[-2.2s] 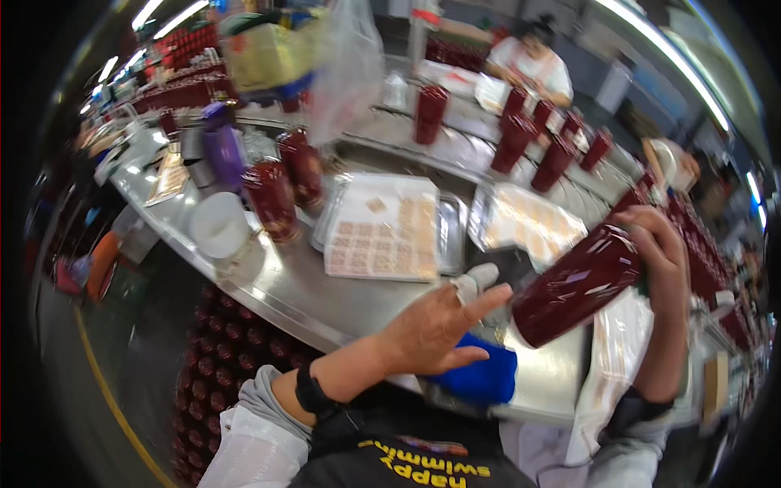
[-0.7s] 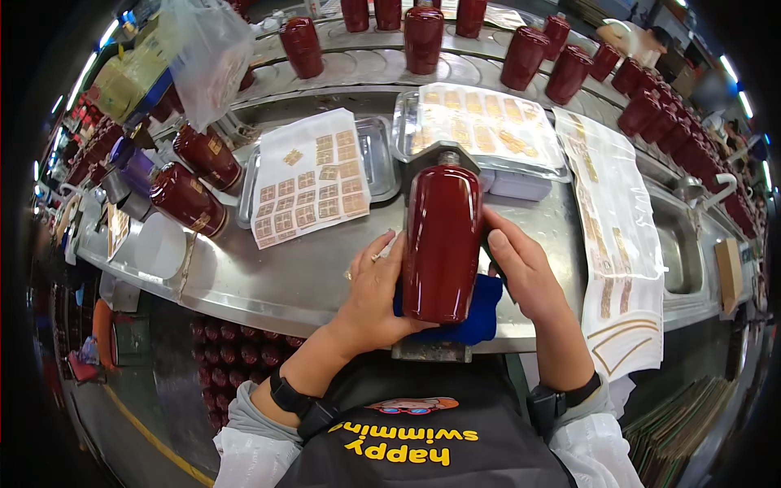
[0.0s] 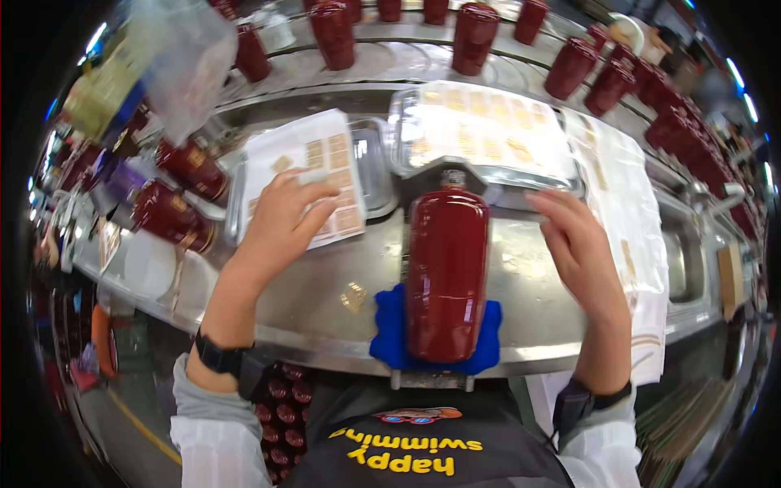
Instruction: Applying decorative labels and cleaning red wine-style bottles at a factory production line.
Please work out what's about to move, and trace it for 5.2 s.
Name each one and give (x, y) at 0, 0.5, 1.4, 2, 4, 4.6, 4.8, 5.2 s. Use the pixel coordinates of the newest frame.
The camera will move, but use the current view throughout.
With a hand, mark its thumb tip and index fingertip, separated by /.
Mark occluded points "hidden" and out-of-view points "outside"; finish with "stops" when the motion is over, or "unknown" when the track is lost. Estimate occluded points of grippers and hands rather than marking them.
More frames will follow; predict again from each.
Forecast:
gold character decal: hidden (545, 157) (558, 132) (474, 126) (460, 252) stops
left hand: (329, 210)/(333, 193) (324, 263)/(327, 241) (383, 193)/(389, 172) (457, 108)/(452, 114) (452, 271)/(415, 205) stops
right hand: (546, 225)/(536, 199) (570, 164)/(556, 157) (566, 138)/(571, 132) (544, 126)/(545, 127) (476, 218)/(485, 212) stops

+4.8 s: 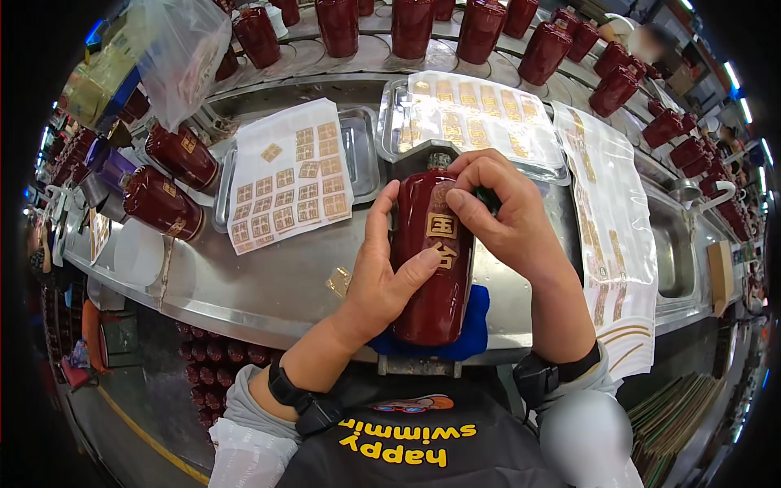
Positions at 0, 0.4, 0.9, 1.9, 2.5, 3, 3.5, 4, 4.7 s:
green scraper: (486, 199) (485, 199) (484, 198) (485, 200) (482, 196) (483, 194) (486, 194) (476, 222) (487, 222)
left hand: (435, 253)/(400, 190) (436, 254)/(402, 191) (436, 255)/(399, 190) (432, 191)/(426, 171) (431, 185)/(427, 173) (433, 182)/(429, 173) (443, 251)/(453, 192) (428, 297)/(433, 226) (444, 264)/(439, 190)
right hand: (453, 197)/(464, 191) (452, 198)/(464, 192) (449, 198)/(465, 193) (455, 197)/(462, 181) (455, 191)/(460, 182) (455, 186)/(459, 183) (461, 184)/(459, 180) (471, 200)/(478, 186) (497, 192)/(489, 192)

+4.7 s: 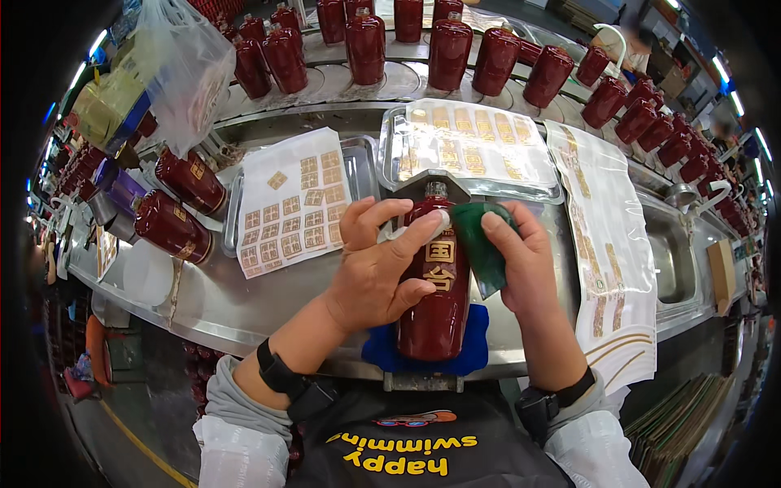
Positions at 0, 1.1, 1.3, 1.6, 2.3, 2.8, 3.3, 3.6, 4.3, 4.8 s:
green scraper: (481, 244) (482, 232) (444, 309) (452, 318) (523, 237) (421, 288) (325, 332) (330, 330) hidden hidden
red bottle with gold decoration: hidden hidden hidden hidden hidden (208, 386) (224, 352) (225, 350) (169, 387) (190, 421)
left hand: (441, 285)/(434, 217) (421, 339)/(432, 284) (410, 356)/(416, 305) (408, 360)/(406, 315) (405, 325)/(401, 271) (206, 381)/(208, 379) (226, 349)/(224, 350) (229, 345)/(225, 346) (161, 398)/(155, 396) (157, 442)/(156, 433)
right hand: (488, 215)/(482, 216) (482, 213)/(480, 208) (457, 315)/(444, 300) (452, 322)/(450, 300) (536, 215)/(532, 198) (345, 345)/(316, 336) (327, 363)/(328, 336) (333, 363)/(327, 337) (295, 376)/(260, 359) (270, 429)/(231, 410)

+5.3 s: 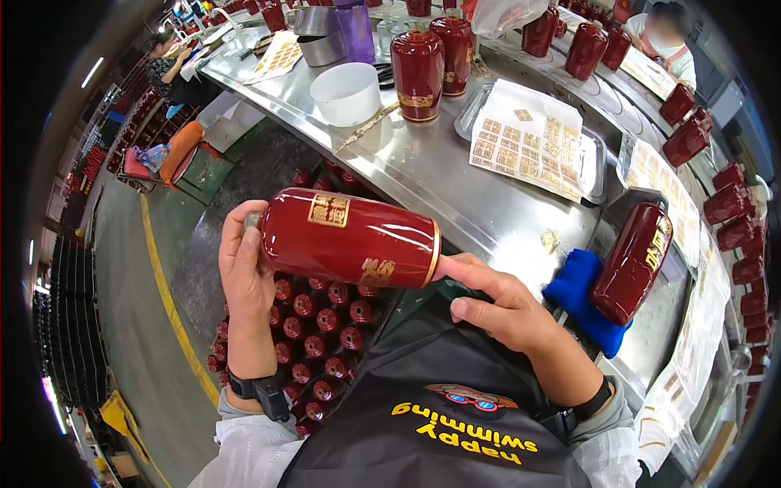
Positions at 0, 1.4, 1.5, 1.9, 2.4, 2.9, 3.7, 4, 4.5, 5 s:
green scraper: hidden (484, 309) (483, 310) (485, 308) (468, 305) (438, 298) (418, 280) (420, 282) (423, 278) (424, 264)
red bottle with gold decoration: (348, 239) (374, 252) (374, 252) (379, 253) (364, 256) (331, 251) (330, 247) stops
left hand: (249, 219)/(259, 203) (270, 211)/(285, 208) (271, 211)/(285, 208) (278, 213)/(291, 209) (278, 214)/(291, 221) (265, 229)/(276, 238) (269, 244)/(282, 249) (272, 243)/(286, 248) (276, 245)/(291, 250) (278, 246)/(292, 253)
right hand: (456, 309)/(431, 264) (475, 292)/(443, 271) (475, 292)/(443, 271) (479, 287)/(443, 270) (461, 285)/(434, 280) (407, 276)/(397, 264) (406, 247)/(405, 257) (406, 252)/(413, 264) (410, 253)/(413, 262) (401, 268)/(409, 264)

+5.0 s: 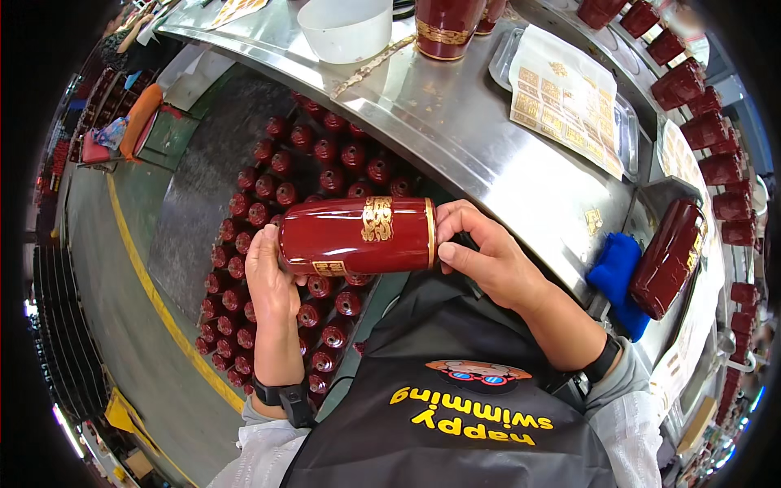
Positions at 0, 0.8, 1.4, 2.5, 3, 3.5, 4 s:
green scraper: (465, 248) (485, 190) (498, 146) hidden hidden hidden hidden
red bottle with gold decoration: (355, 235) (348, 231) (224, 202) (303, 164) (299, 164) (299, 164) hidden
red bottle with gold decoration: hidden hidden (294, 220) (294, 220) (300, 213) (268, 200) (306, 223)
left hand: (265, 225)/(283, 232) (268, 234)/(283, 239) (223, 194)/(213, 198) (306, 169)/(301, 169) (294, 201)/(284, 196) (256, 190)/(249, 188) (193, 242)/(197, 232)
right hand: (437, 253)/(445, 246) (439, 217)/(428, 230) (481, 175)/(459, 144) (475, 206)/(484, 160) unknown

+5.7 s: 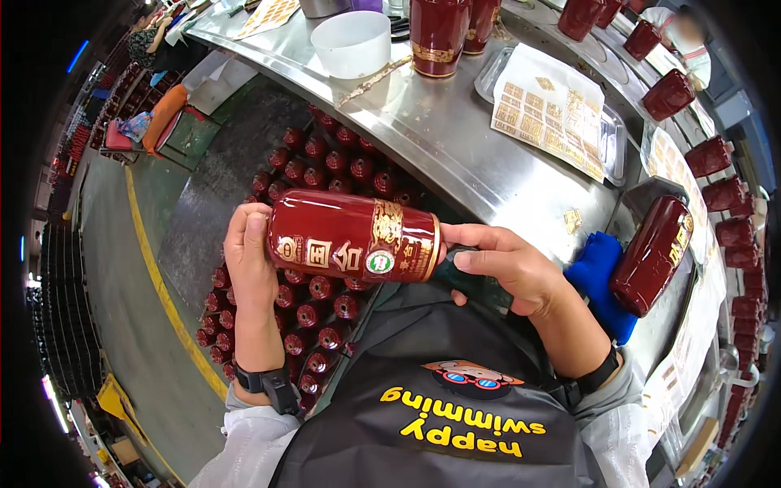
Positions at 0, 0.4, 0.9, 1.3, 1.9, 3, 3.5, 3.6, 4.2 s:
green scraper: (473, 278) (477, 278) (478, 279) (477, 280) (471, 278) (466, 261) (469, 258) (467, 264) (464, 270)
red bottle with gold decoration: (353, 237) (356, 233) (359, 232) (359, 235) (357, 235) (351, 219) (357, 224) stops
left hand: (255, 211)/(268, 204) (260, 213)/(271, 204) (263, 211)/(273, 200) (269, 210)/(280, 208) (275, 209)/(288, 213) (273, 236)/(272, 214) (272, 225)/(279, 218) (272, 219)/(280, 218) (280, 208)/(287, 208)
right hand: (459, 259)/(425, 239) (463, 254)/(428, 235) (464, 253)/(430, 239) (462, 257)/(428, 244) (455, 258)/(424, 249) (450, 252)/(430, 221) (454, 246)/(434, 213) (451, 248)/(431, 221) (450, 251)/(425, 234)

